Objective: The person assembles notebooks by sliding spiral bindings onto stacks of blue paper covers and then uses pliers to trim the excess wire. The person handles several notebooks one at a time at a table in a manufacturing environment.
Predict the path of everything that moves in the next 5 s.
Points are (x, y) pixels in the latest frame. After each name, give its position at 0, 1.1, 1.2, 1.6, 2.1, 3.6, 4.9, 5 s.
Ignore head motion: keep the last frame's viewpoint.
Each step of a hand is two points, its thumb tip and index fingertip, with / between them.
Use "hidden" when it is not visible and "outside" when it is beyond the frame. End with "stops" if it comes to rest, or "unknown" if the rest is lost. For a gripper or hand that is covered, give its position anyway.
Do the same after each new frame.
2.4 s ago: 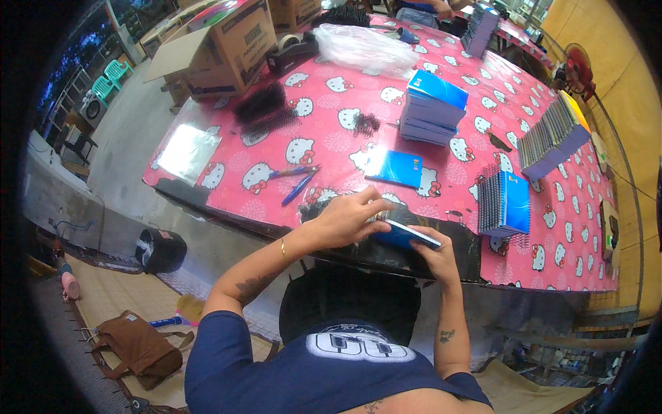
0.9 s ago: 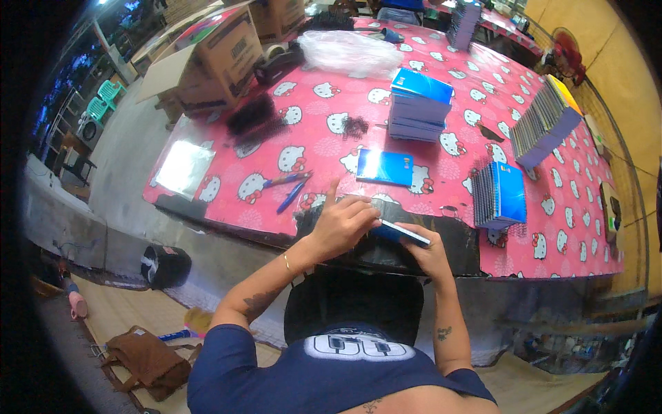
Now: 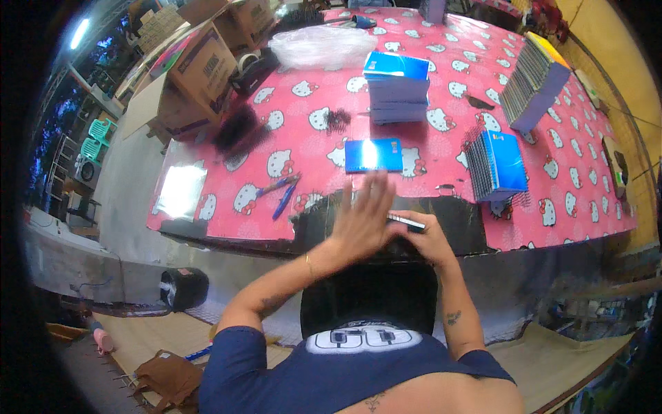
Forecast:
blue notebook: (401, 223) (392, 219) (388, 214) (383, 213) (382, 213) (507, 159) stops
blue notebook: (373, 155) (373, 155) (373, 155) (373, 155) (373, 155) (373, 155) (406, 208) (402, 209)
blue-handled pliers: (283, 191) (283, 191) (283, 191) (298, 194) (363, 230) (273, 190) stops
black spiral coil: (391, 216) (391, 209) (393, 199) (389, 198) (390, 200) hidden hidden hidden
left hand: (401, 248)/(392, 201) (382, 218)/(389, 195) (351, 201)/(347, 175) (306, 200)/(306, 185) (355, 217)/(372, 220) (504, 177)/(498, 152) (397, 209)/(399, 187) (392, 213)/(389, 185)
right hand: (397, 231)/(391, 213) (405, 214)/(403, 201) (404, 207)/(404, 197) (400, 208)/(401, 196) (398, 211)/(400, 201) (522, 179)/(519, 165) (412, 214)/(419, 203) (411, 213)/(418, 203)

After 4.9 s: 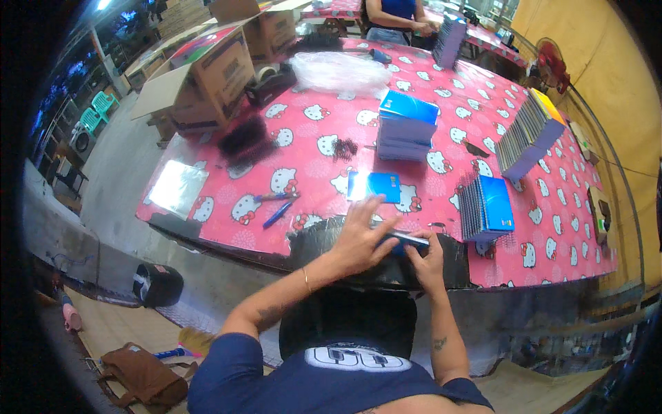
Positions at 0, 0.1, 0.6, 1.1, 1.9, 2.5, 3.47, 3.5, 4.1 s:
black spiral coil: hidden hidden hidden hidden (260, 151) (355, 222) (368, 228) (370, 228) (385, 234)
left hand: (394, 241)/(399, 220) (388, 244)/(390, 217) (267, 155)/(264, 145) (321, 201)/(323, 190) (281, 166)/(276, 157) (362, 232)/(363, 225) (378, 235)/(377, 214) (380, 241)/(378, 214) (390, 256)/(379, 211)
right hand: (406, 247)/(414, 238) (405, 246)/(413, 238) (413, 253)/(411, 242) (408, 255)/(407, 241) (409, 250)/(409, 238) (406, 250)/(405, 237) (403, 257)/(401, 243) stops

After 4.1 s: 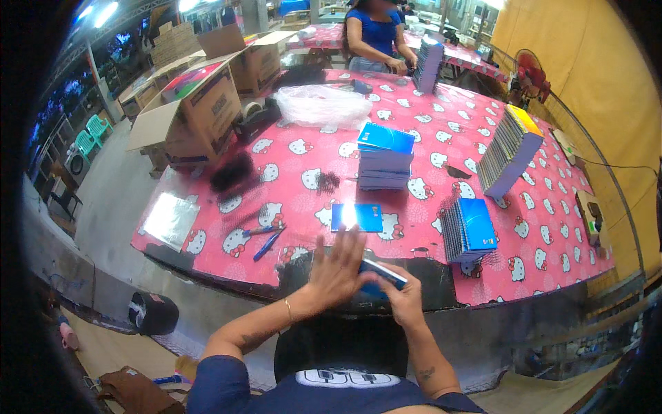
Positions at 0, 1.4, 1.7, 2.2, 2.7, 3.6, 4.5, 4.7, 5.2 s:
blue notebook: (376, 277) (370, 277) (367, 275) (367, 271) (384, 291) (383, 273) (430, 253) (492, 214) (475, 222)
blue-handled pliers: (268, 237) (268, 237) (268, 237) (268, 237) (268, 237) (358, 282) (288, 241) (296, 240) (281, 242)
black spiral coil: (365, 262) (368, 271) (370, 268) (371, 265) (387, 272) (384, 260) (440, 236) (475, 216) (461, 223)
left hand: (373, 282)/(358, 240) (384, 306)/(379, 268) (385, 308)/(380, 270) (391, 313)/(388, 274) (386, 270)/(390, 257) (350, 272)/(364, 279) (290, 248)/(288, 234) (300, 245)/(297, 231) (336, 227)/(334, 209)
right hand: (379, 281)/(378, 267) (379, 286)/(375, 269) (378, 288)/(375, 271) (381, 283)/(377, 268) (395, 285)/(396, 261) (384, 266)/(387, 258) (446, 258)/(452, 240) (500, 216)/(506, 201) (495, 218)/(502, 208)

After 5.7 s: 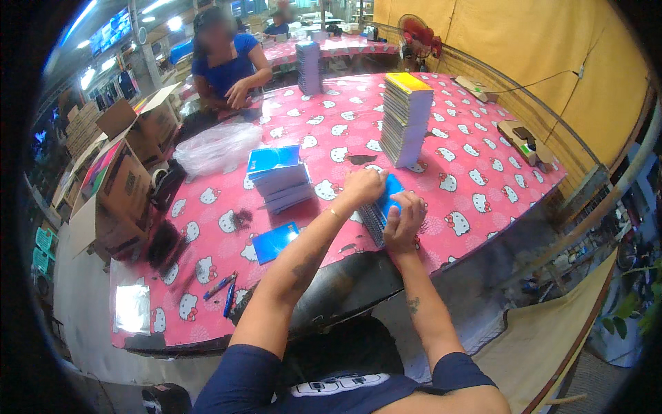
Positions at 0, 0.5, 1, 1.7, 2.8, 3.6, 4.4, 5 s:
blue notebook: (275, 243) (279, 245) (325, 314) (313, 289) (316, 284) (318, 284) (315, 283) (325, 293)
black spiral coil: hidden hidden hidden (171, 262) (272, 282) (289, 271) (307, 274) (318, 287)
left hand: (387, 174)/(374, 184) (297, 231)/(291, 215) (317, 321)/(317, 300) (181, 258)/(177, 253) (279, 287)/(276, 278) (318, 298)/(290, 266) (335, 316)/(309, 279) (344, 306)/(322, 270)
right hand: (391, 206)/(393, 196) (377, 204)/(381, 197) (341, 318)/(325, 304) (326, 287)/(325, 277) (327, 287)/(321, 278) (325, 287)/(321, 276) (322, 291)/(317, 278) (330, 299)/(323, 287)

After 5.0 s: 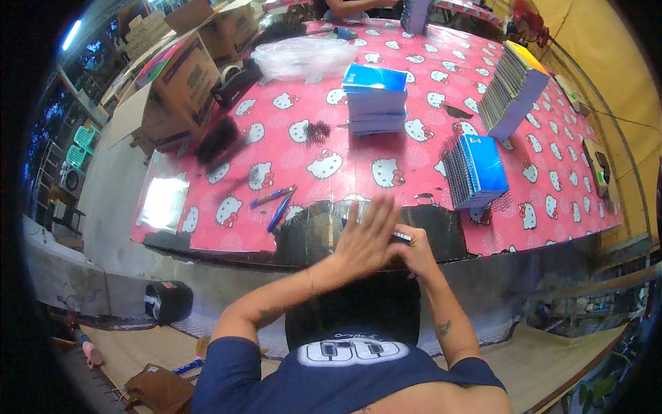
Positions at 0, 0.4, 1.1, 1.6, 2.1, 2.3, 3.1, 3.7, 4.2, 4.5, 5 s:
blue notebook: (383, 235) (385, 235) (390, 232) (384, 226) (386, 229) (387, 228) (385, 233) (408, 240) (387, 222) (387, 224) (418, 211)
blue-handled pliers: (278, 203) (278, 203) (278, 203) (278, 203) (278, 203) (278, 203) (278, 203) (278, 203) (352, 239) (362, 236) (299, 208)
black spiral coil: (381, 227) (379, 225) (378, 218) (367, 206) (367, 207) (371, 209) (374, 221) (383, 212) (391, 206) (388, 209) (431, 193)
left hand: (399, 255)/(392, 210) (398, 240)/(397, 212) (393, 240)/(397, 222) (393, 241)/(396, 218) (392, 237)/(395, 221) (391, 237)/(393, 221) (391, 239)/(395, 227) (365, 215)/(355, 191) (338, 224)/(348, 225) (354, 222)/(367, 229) (306, 214)/(304, 200)
right hand: (386, 243)/(382, 228) (385, 239)/(383, 228) (384, 236)/(382, 225) (386, 230)/(384, 222) (383, 232)/(383, 222) (383, 232)/(383, 221) (383, 235)/(382, 226) (418, 225)/(416, 215) (392, 212)/(394, 205) (389, 215)/(392, 209) (438, 208)/(442, 191)

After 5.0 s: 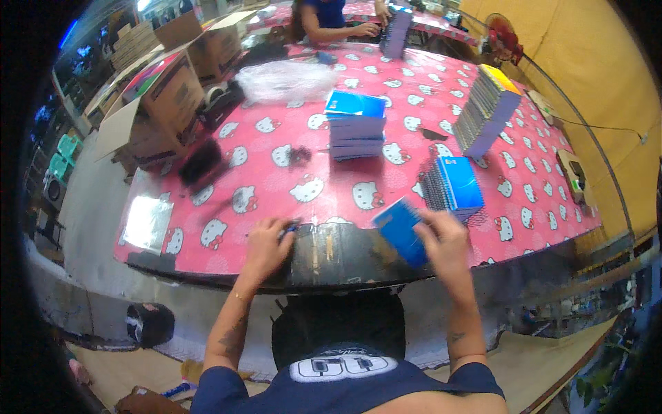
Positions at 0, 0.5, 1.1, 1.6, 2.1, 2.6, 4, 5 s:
blue notebook: (403, 232) (455, 182) (461, 183) stops
stack of unbound blue notebooks: (355, 110) (355, 110) (355, 110) (353, 109) (338, 110) (333, 112) (355, 198) (353, 189)
black spiral coil: (415, 214) (462, 161) (453, 178) (448, 186) stops
left hand: (295, 235)/(292, 221) (435, 176)/(458, 132) (453, 177)/(445, 156) (339, 100)/(328, 95) (320, 101)/(321, 105) (316, 102)/(319, 107) (336, 212)/(320, 175) (343, 193)/(333, 179)
right hand: (422, 228)/(426, 212) (458, 168)/(461, 139) (475, 180)/(485, 165) (356, 131)/(382, 112) (357, 138)/(375, 121) (362, 142)/(374, 125) (368, 209)/(379, 170) (375, 194)/(374, 185)

